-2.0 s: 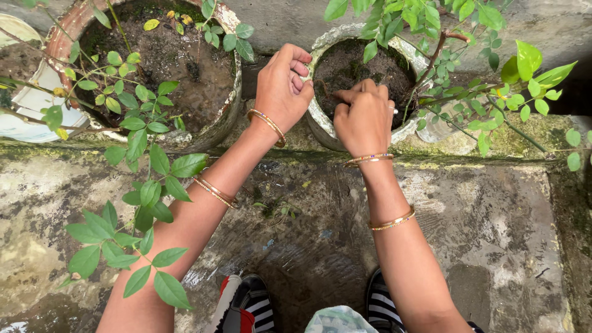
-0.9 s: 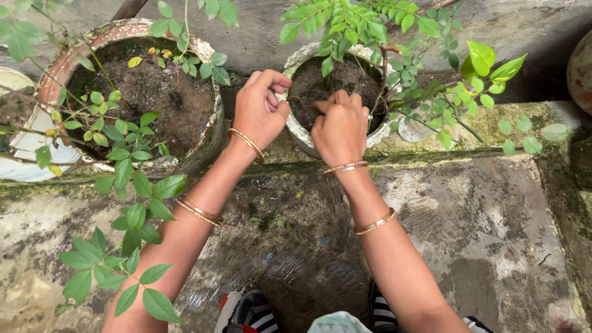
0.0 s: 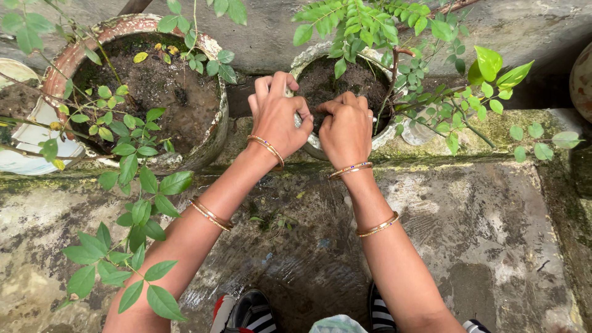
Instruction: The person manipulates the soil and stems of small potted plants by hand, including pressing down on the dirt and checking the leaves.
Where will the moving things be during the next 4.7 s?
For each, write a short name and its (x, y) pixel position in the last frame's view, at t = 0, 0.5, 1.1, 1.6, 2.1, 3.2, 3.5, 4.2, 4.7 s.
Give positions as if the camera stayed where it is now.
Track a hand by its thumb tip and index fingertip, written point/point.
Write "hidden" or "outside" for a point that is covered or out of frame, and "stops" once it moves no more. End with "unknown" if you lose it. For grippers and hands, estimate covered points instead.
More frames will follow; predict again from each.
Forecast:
left hand: (308, 123)/(303, 121) (306, 103)/(304, 97) (300, 110)/(303, 90) (301, 112)/(304, 104) (299, 113)/(298, 85) (300, 112)/(296, 86) (299, 112)/(303, 101) (299, 110)/(296, 90) (300, 94)/(309, 74)
right hand: (332, 118)/(320, 111) (328, 119)/(321, 106) (325, 119)/(316, 106) (325, 121)/(314, 114) (326, 123)/(316, 93) (321, 123)/(310, 101) (322, 121)/(315, 95) (320, 124)/(311, 100) (335, 110)/(334, 93)

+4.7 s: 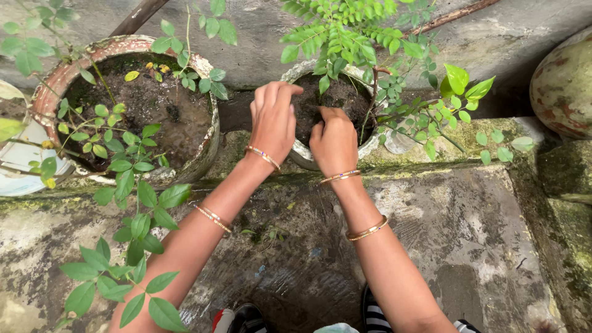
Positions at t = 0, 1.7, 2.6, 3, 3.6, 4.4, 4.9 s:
left hand: (290, 108)/(298, 90) (310, 99)/(319, 90) (306, 107)/(313, 77) (305, 108)/(313, 88) (299, 102)/(313, 95) (304, 98)/(307, 92) (303, 92)/(305, 84)
right hand: (322, 123)/(321, 107) (317, 125)/(312, 125) (331, 123)/(336, 94) (339, 120)/(332, 96) (337, 123)/(326, 101) (333, 117)/(331, 103) (331, 115)/(325, 105)

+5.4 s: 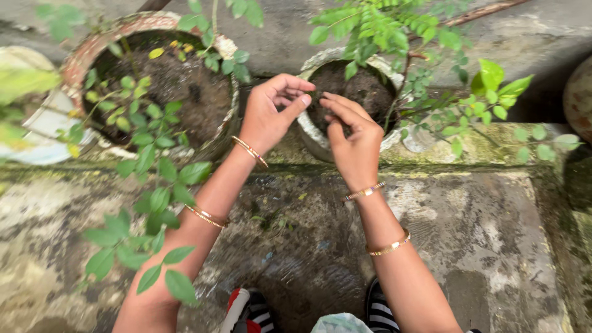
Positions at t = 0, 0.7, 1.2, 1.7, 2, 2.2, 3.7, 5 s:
left hand: (308, 99)/(310, 89) (267, 185)/(264, 169) (259, 204)/(258, 192) (257, 209)/(257, 201) (257, 200)/(255, 196) (261, 188)/(258, 189) (306, 114)/(303, 107) (313, 121)/(304, 108)
right hand: (335, 120)/(325, 101) (273, 184)/(272, 170) (265, 202)/(266, 193) (266, 209)/(265, 204) (267, 206)/(265, 200) (266, 201)/(269, 194) (331, 131)/(325, 117) (335, 131)/(332, 102)

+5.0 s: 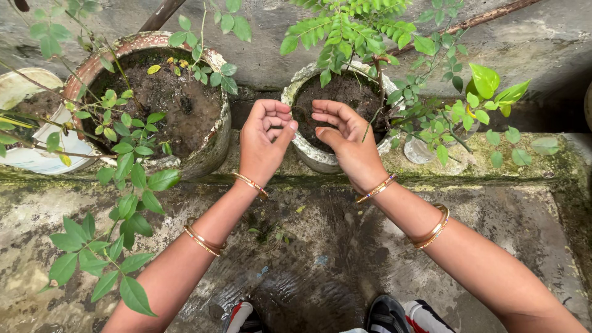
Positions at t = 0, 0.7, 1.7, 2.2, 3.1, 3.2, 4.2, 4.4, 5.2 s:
left hand: (296, 123)/(286, 110) (294, 126)/(278, 83) (292, 125)/(271, 80) (292, 125)/(273, 80) (292, 123)/(277, 79) (292, 122)/(280, 79) (293, 121)/(299, 99) stops
right hand: (317, 133)/(314, 104) (310, 130)/(300, 103) (302, 135)/(297, 102) (305, 133)/(301, 100) (319, 124)/(303, 106) (319, 124)/(305, 103) (314, 137)/(301, 124) (313, 138)/(300, 124) (311, 130)/(304, 128)

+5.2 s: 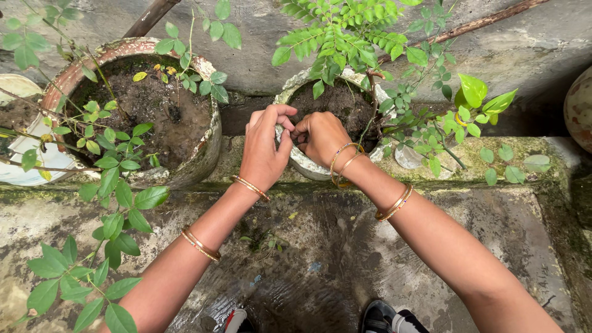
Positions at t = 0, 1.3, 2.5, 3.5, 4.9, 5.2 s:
left hand: (286, 133)/(291, 111) (288, 139)/(288, 121) (289, 138)/(290, 120) (289, 139)/(290, 120) (305, 139)/(307, 135) (304, 139)/(305, 128)
right hand: (304, 140)/(297, 138) (305, 140)/(303, 136) (313, 154)/(312, 141) (308, 150)/(307, 145) (324, 154)/(318, 144) (314, 156)/(304, 143)

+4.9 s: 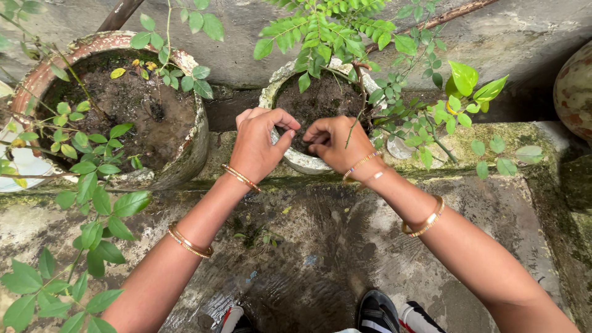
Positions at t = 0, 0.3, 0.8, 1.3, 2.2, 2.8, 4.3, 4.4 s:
small dark clump of soil and roots: hidden hidden hidden (285, 132) (290, 125) (294, 126) (299, 119) hidden
left hand: (292, 133)/(294, 129) (292, 133)/(292, 122) (288, 132)/(291, 120) (283, 139)/(278, 120) (284, 131)/(274, 101) (283, 128)/(273, 96) (287, 123)/(287, 115) (290, 128)/(290, 119)
right hand: (313, 148)/(306, 138) (303, 151)/(292, 137) (306, 139)/(304, 134) (296, 138)/(288, 124) (299, 129)/(296, 123) (309, 125)/(302, 121) (314, 127)/(306, 115) (317, 132)/(307, 118)

